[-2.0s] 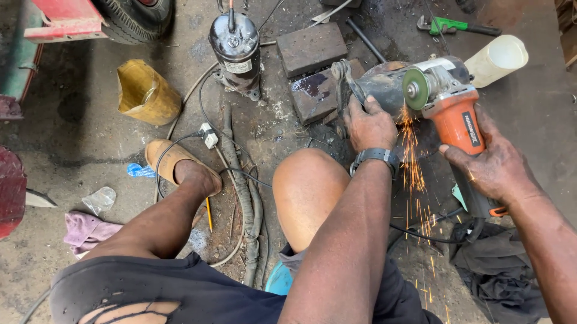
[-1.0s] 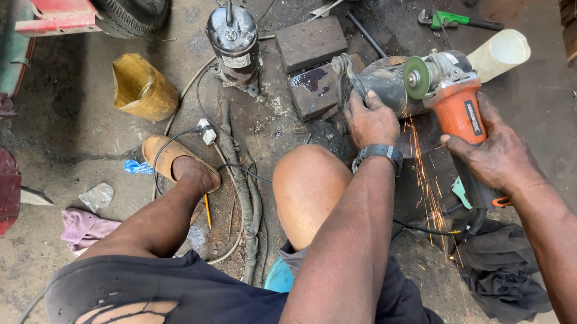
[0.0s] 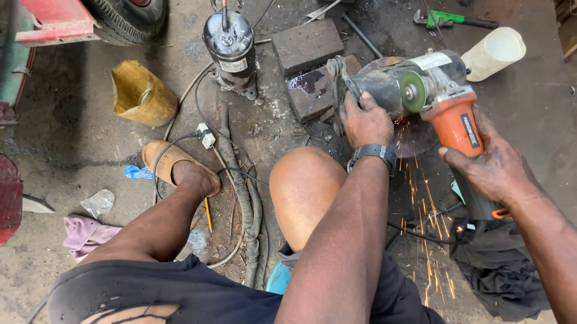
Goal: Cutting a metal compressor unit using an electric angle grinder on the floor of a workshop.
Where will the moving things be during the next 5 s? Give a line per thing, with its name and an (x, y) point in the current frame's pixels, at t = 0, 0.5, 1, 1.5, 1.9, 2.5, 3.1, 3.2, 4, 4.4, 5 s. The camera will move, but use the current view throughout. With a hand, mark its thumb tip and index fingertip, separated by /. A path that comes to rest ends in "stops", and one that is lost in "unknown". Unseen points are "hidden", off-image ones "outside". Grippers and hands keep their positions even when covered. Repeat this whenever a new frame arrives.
orange angle grinder: (457, 130) (455, 123) (456, 124) (458, 134) (455, 128) (454, 128) (455, 132) (453, 130) (454, 133) (452, 135) (453, 141)
right hand: (445, 153)/(472, 108) (444, 147)/(470, 100) (444, 147)/(470, 101) (447, 157)/(470, 111) (444, 150)/(469, 107) (442, 151)/(468, 107) (443, 153)/(466, 109) (443, 153)/(464, 110) (443, 155)/(464, 112) (442, 158)/(465, 113) (442, 164)/(471, 127)

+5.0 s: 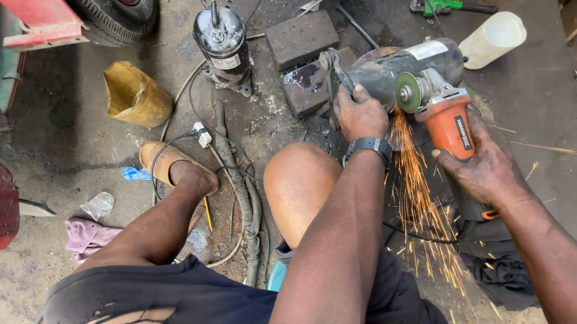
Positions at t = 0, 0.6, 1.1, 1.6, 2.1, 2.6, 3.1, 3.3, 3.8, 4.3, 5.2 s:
orange angle grinder: (450, 131) (449, 154) (447, 152) (448, 147) (445, 136) (446, 138) (445, 140) (446, 142) (445, 153) (448, 162) (437, 140)
left hand: (357, 88)/(341, 85) (356, 88)/(340, 85) (356, 89)/(340, 85) (356, 89)/(340, 85) (356, 89)/(341, 85) (357, 89)/(341, 85) (357, 89)/(341, 86) (357, 89)/(342, 86) (357, 89)/(342, 86) (359, 82)/(344, 78) (352, 68)/(344, 66)
right hand: (438, 155)/(467, 116) (437, 174)/(466, 138) (434, 173)/(463, 136) (436, 168)/(462, 131) (432, 156)/(458, 124) (432, 158)/(456, 124) (432, 159)/(460, 122) (432, 162)/(460, 127) (433, 172)/(461, 137) (435, 180)/(466, 147) (424, 159)/(453, 124)

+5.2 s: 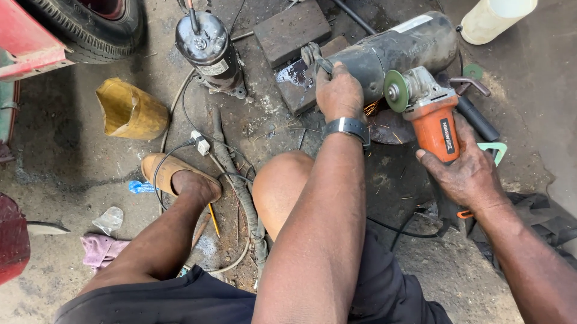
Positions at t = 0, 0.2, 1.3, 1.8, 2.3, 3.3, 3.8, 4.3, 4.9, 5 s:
orange angle grinder: (436, 132) (438, 129) (464, 155) (468, 150) (457, 150) (450, 117) (453, 124) (444, 105) (453, 127) (451, 135)
dusty gray compressor with white label: (388, 59) (387, 58) (395, 73) (397, 84) (395, 82) (383, 88) (384, 87) (381, 87) (384, 85) (386, 83)
left hand: (337, 65)/(330, 62) (336, 64)/(327, 62) (344, 80)/(320, 84) (346, 107)/(328, 105) (353, 109)/(328, 106) (350, 108)/(328, 106) (351, 108)/(329, 105) (352, 107)/(330, 104) (349, 103)/(330, 103) (347, 102)/(328, 101)
right hand: (423, 155)/(453, 114) (424, 150)/(453, 107) (449, 176)/(481, 136) (453, 173)/(490, 127) (445, 176)/(475, 127) (438, 147)/(467, 97) (441, 153)/(468, 100) (430, 135)/(460, 96) (439, 155)/(471, 109) (439, 162)/(470, 117)

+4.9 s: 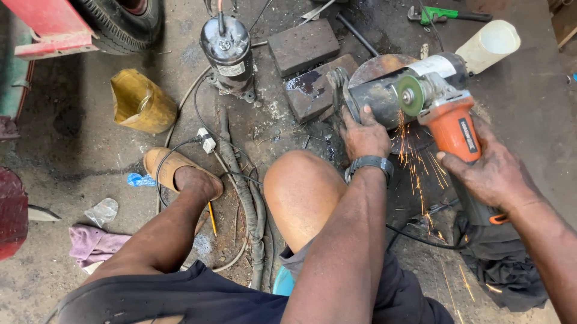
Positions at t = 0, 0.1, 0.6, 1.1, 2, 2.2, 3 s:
orange angle grinder: (453, 133) (451, 140) (457, 157) (469, 131) (519, 51) (521, 38) outside
dusty gray compressor with white label: (393, 94) (395, 92) (396, 81) (400, 87) (403, 87) (402, 87) (436, 96)
left hand: (363, 107)/(342, 107) (361, 105)/(341, 105) (362, 91)/(343, 93) (374, 107)/(361, 90) (384, 104)/(364, 94) (385, 101)/(364, 93) (455, 77)/(432, 27)
right hand: (441, 156)/(468, 119) (441, 162)/(467, 126) (444, 173)/(464, 145) (458, 146)/(472, 125) (500, 69)/(494, 55) (501, 60)/(486, 54) outside

